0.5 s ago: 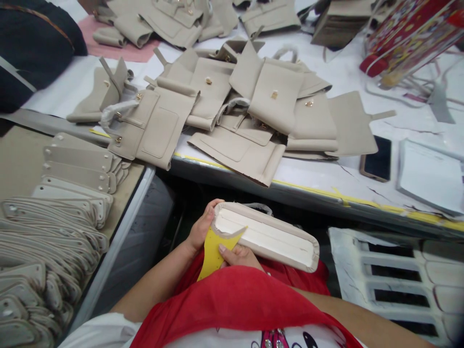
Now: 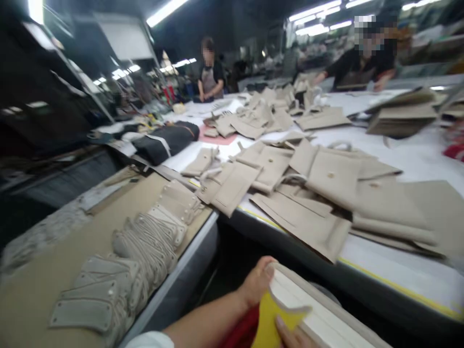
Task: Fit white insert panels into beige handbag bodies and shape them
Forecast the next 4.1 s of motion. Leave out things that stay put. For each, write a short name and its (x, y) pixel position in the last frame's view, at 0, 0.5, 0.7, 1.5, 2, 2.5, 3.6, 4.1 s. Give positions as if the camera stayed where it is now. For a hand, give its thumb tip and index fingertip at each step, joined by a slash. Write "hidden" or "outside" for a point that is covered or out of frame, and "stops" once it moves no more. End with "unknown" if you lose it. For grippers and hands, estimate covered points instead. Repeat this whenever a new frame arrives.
yellow plastic scraper: (263, 316) (262, 318) (262, 316) (347, 318) (428, 283) stops
beige handbag body with white insert: (323, 314) (321, 316) (326, 320) (297, 297) (306, 302) (293, 293) (287, 290) (289, 294)
left hand: (271, 264)/(276, 264) (261, 249)/(269, 255) (288, 269)/(286, 272) (256, 258)/(267, 261) (274, 283)/(273, 266) (278, 274)/(275, 265) (284, 290)/(281, 262) (275, 332)/(289, 294)

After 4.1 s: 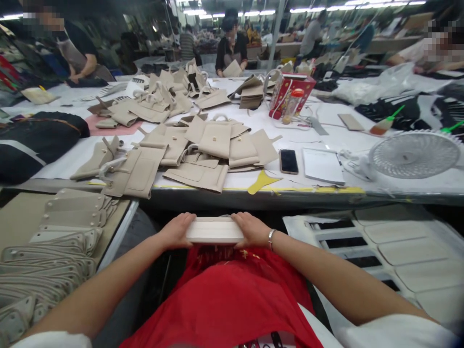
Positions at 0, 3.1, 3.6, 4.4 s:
beige handbag body with white insert: (215, 230) (222, 220) stops
beige studded base panel: hidden (153, 275) (212, 230) (213, 227)
left hand: (192, 247)/(197, 222) (130, 269)/(140, 259) (181, 229)/(180, 234) (186, 223)/(182, 230)
right hand: (237, 252)/(231, 221) (198, 283)/(193, 238) (249, 234)/(251, 241) (251, 226)/(256, 235)

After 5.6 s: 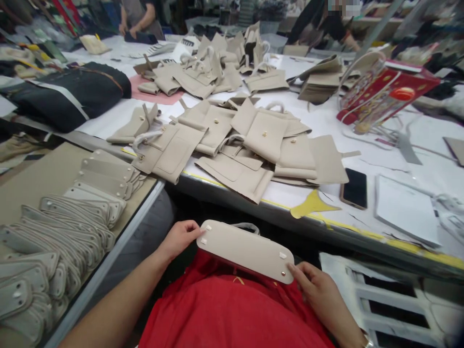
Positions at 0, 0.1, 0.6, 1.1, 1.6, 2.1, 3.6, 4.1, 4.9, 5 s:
left hand: (205, 229)/(199, 237) (204, 228)/(199, 236) (203, 228)/(199, 234) (219, 236)/(216, 223) (286, 289)/(292, 255) (290, 287)/(295, 257) (288, 285)/(292, 254) (284, 279)/(289, 242) (204, 233)/(195, 240) (204, 232)/(195, 240)
right hand: (289, 265)/(294, 283) (288, 264)/(294, 282) (286, 264)/(294, 281) (291, 265)/(296, 281) (295, 269)/(300, 283) (297, 270)/(301, 283) (294, 269)/(300, 282) (293, 267)/(302, 277) (284, 259)/(288, 260) (283, 259)/(288, 260)

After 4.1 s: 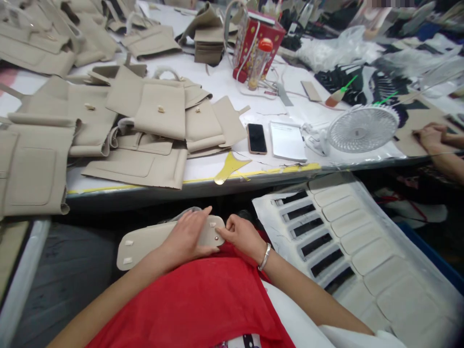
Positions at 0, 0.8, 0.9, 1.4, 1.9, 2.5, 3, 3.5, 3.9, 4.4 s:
beige studded base panel: (170, 243) (168, 242) (168, 242) (158, 245) (159, 245) (157, 245) (159, 244) (159, 244) (161, 241) (167, 237)
left hand: (211, 244)/(208, 211) (113, 253)/(107, 266) (114, 252)/(107, 266) (110, 253)/(109, 265) (110, 255)/(110, 264) (106, 254)/(106, 265) (114, 255)/(108, 263) (113, 253)/(104, 262) (116, 251)/(109, 254) (117, 247)/(123, 234)
right hand: (219, 229)/(227, 232) (209, 227)/(216, 224) (208, 227)/(215, 225) (175, 236)/(176, 214) (134, 267)/(133, 236) (121, 268)/(120, 236) (113, 273)/(116, 234) (116, 271)/(115, 237) (124, 268)/(128, 231) (127, 268)/(125, 231)

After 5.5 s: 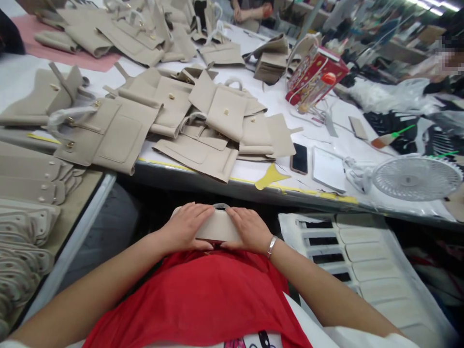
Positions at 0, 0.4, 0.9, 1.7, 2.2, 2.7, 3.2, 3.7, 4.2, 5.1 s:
left hand: (208, 243)/(213, 211) (211, 243)/(211, 211) (211, 242)/(211, 211) (207, 240)/(212, 208) (206, 243)/(209, 210) (208, 240)/(213, 208) (212, 239)/(214, 212) (243, 244)/(242, 217) (256, 245)/(254, 218) (258, 246)/(254, 219)
right hand: (222, 247)/(225, 211) (223, 244)/(226, 211) (259, 230)/(265, 230) (232, 222)/(237, 234) (255, 222)/(265, 233) (256, 227)/(265, 239) (258, 229)/(266, 240) stops

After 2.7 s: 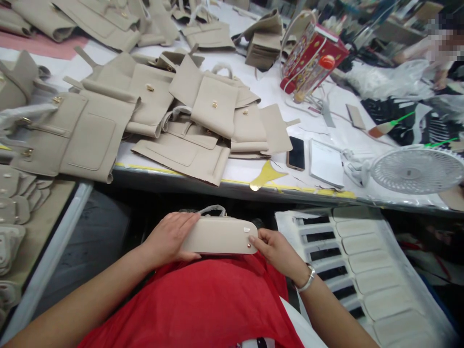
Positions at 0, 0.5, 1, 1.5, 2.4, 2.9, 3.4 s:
beige handbag body with white insert: (212, 212) (218, 213) (223, 213) (221, 214) (226, 214) (225, 216) (212, 216)
left hand: (197, 254)/(201, 218) (202, 253)/(204, 221) (237, 256)/(234, 224) (251, 256)/(248, 225) (252, 257)/(248, 226) (235, 239)/(235, 226) (201, 238)/(193, 216)
right hand: (250, 237)/(260, 248) (252, 239)/(261, 250) (252, 240)/(261, 250) (253, 241)/(261, 250) (252, 240)/(262, 248) (253, 242)/(260, 235) (217, 234)/(223, 221)

